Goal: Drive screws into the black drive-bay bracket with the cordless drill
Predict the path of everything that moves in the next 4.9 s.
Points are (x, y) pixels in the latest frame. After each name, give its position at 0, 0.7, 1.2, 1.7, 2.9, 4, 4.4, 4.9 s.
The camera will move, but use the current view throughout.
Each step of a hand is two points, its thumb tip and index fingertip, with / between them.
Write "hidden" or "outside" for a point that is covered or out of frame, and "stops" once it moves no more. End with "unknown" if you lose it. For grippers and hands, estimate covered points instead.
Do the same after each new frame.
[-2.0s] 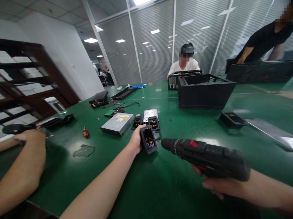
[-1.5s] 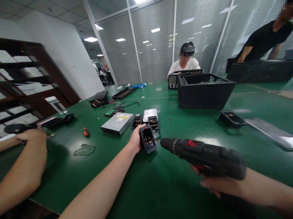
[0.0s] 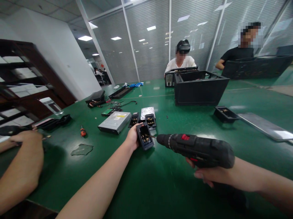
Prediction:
left hand: (142, 124)/(146, 126) (143, 129)/(145, 126) stops

